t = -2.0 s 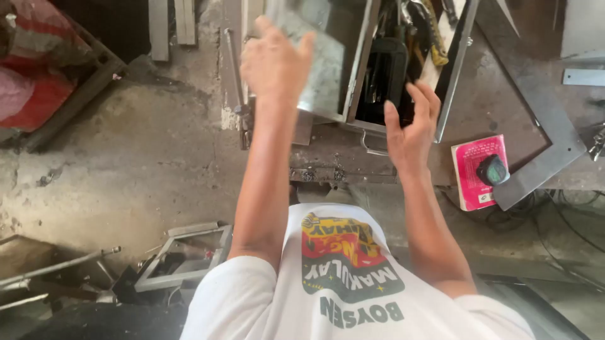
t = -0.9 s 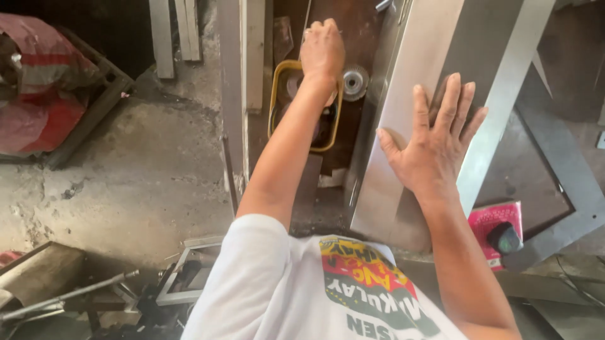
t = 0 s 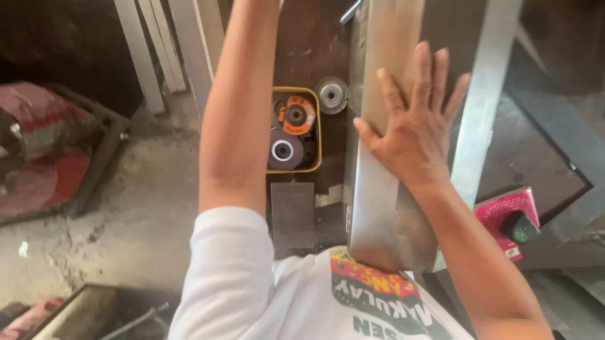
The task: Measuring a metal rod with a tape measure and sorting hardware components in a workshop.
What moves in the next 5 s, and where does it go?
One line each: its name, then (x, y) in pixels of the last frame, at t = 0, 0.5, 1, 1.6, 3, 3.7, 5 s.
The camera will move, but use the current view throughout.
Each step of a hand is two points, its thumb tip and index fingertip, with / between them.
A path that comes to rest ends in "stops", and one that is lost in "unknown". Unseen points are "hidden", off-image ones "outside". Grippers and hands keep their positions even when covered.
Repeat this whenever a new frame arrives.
black and green tape measure: (520, 228) (520, 228) (520, 228) (520, 228) hidden outside outside
right hand: (359, 119)/(386, 69) (436, 50)/(439, 39) (604, 274)/(599, 266) outside outside outside outside

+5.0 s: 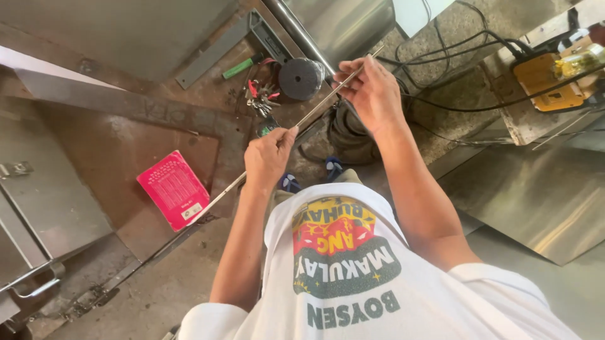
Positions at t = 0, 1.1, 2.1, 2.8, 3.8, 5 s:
thin metal rod: (281, 139) (224, 219) (292, 152) (260, 112) (256, 128) (263, 123)
black and green tape measure: (268, 129) (253, 141) (306, 158) (305, 138) (288, 156) (288, 161)
left hand: (295, 130)/(289, 136) (224, 195)/(229, 204) (299, 163)/(302, 160) (257, 117)/(271, 118) (248, 120)/(256, 114) (259, 122)/(264, 119)
right hand: (363, 57)/(351, 65) (251, 151)/(256, 121) (300, 168)/(299, 142) (303, 119)/(294, 118) (280, 131)/(274, 136) (276, 138)/(279, 142)

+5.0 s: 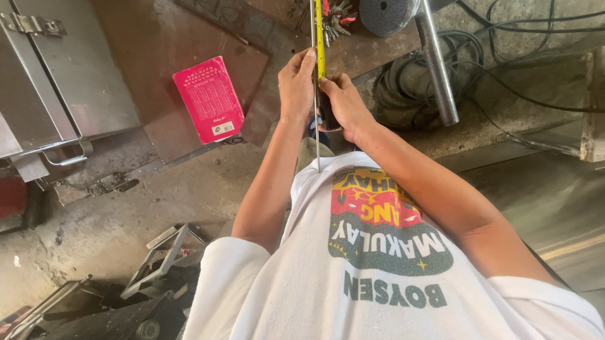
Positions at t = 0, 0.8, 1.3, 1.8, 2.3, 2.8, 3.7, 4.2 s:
thin metal rod: (314, 55) (321, 43) (320, 47) (316, 50) stops
left hand: (310, 52)/(317, 50) (317, 58)/(322, 55) (317, 59)/(323, 54) (314, 45)/(320, 41) (308, 36)/(318, 40) (308, 36)/(317, 46) (310, 49)/(317, 48) (309, 50)/(316, 49)

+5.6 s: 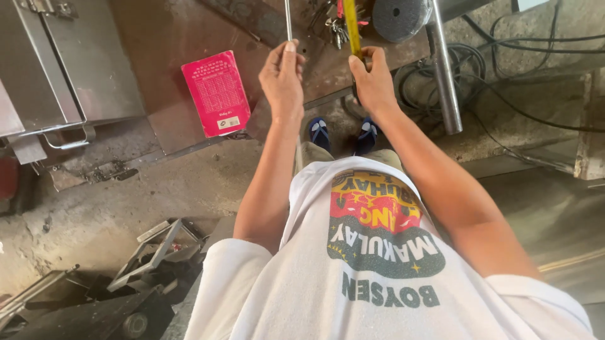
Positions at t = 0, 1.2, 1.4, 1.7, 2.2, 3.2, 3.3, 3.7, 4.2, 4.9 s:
thin metal rod: (290, 45) (251, 100) (255, 98) (261, 96) (254, 85) (241, 77) (226, 72) (228, 51) (239, 46) (244, 55)
black and green tape measure: (359, 80) (268, 68) (268, 68) (268, 68) (268, 68) (249, 112) (287, 109) (267, 95) (248, 91) (252, 101)
left hand: (291, 46)/(298, 44) (252, 100)/(250, 97) (258, 100)/(254, 98) (261, 97)/(259, 98) (251, 88)/(260, 91) (237, 82)/(247, 87) (223, 78)/(236, 86) (227, 57)/(238, 59) (238, 56)/(251, 58) (241, 56)/(255, 59)
right hand: (356, 58)/(360, 56) (284, 67)/(301, 78) (291, 70)/(303, 78) (296, 74)/(313, 77) (298, 77)/(307, 37) (252, 122)/(262, 86) (286, 116)/(291, 90) (281, 69)/(273, 62) (263, 64)/(254, 60) (264, 76)/(258, 73)

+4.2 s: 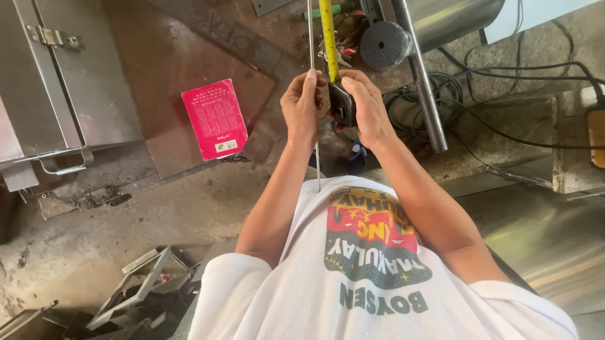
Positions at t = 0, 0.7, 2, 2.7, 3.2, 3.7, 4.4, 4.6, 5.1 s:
thin metal rod: (312, 64) (314, 73) (313, 77) (309, 78) (310, 77) (308, 75) (312, 78) stops
black and green tape measure: (342, 104) (338, 114) (342, 133) (341, 143) (341, 142) (340, 142) (332, 143) stops
right hand: (348, 79)/(333, 76) (341, 92)/(330, 89) (342, 109)/(333, 108) (337, 120)/(331, 122) stops

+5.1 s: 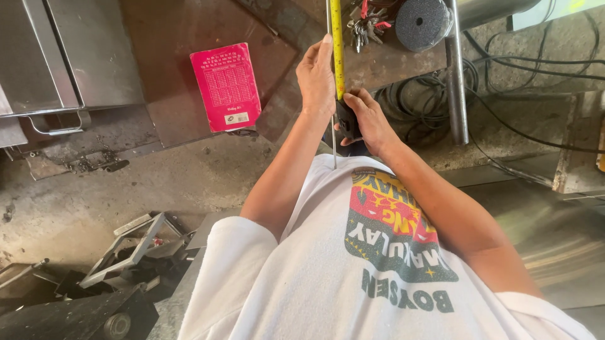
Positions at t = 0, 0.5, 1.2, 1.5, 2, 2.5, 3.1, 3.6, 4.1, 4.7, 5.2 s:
thin metal rod: (330, 47) (330, 48) (333, 48) (334, 48) (337, 49) (338, 50) (339, 52) (336, 53) (322, 44) (331, 25) (426, 24)
black and green tape measure: (346, 119) (347, 120) (349, 120) (349, 120) (349, 121) (350, 121) (351, 121) (366, 110) (355, 74) (360, 40) (369, 68)
left hand: (326, 40)/(335, 44) (326, 39)/(335, 49) (329, 40)/(337, 49) (331, 45)/(338, 46) (334, 49)/(340, 43) (336, 51)/(340, 44) (338, 51)/(342, 46) (334, 53)/(339, 44) (320, 51)/(326, 42) (329, 37)/(336, 31) (422, 31)/(432, 25)
right hand: (348, 94)/(340, 96) (349, 96)/(342, 98) (351, 96)/(343, 96) (351, 96)/(344, 96) (352, 96)/(344, 98) (353, 97)/(345, 98) (356, 97)/(347, 99) (374, 86)/(368, 81) (363, 50)/(354, 47) (339, 61)/(352, 33) (408, 130)/(395, 136)

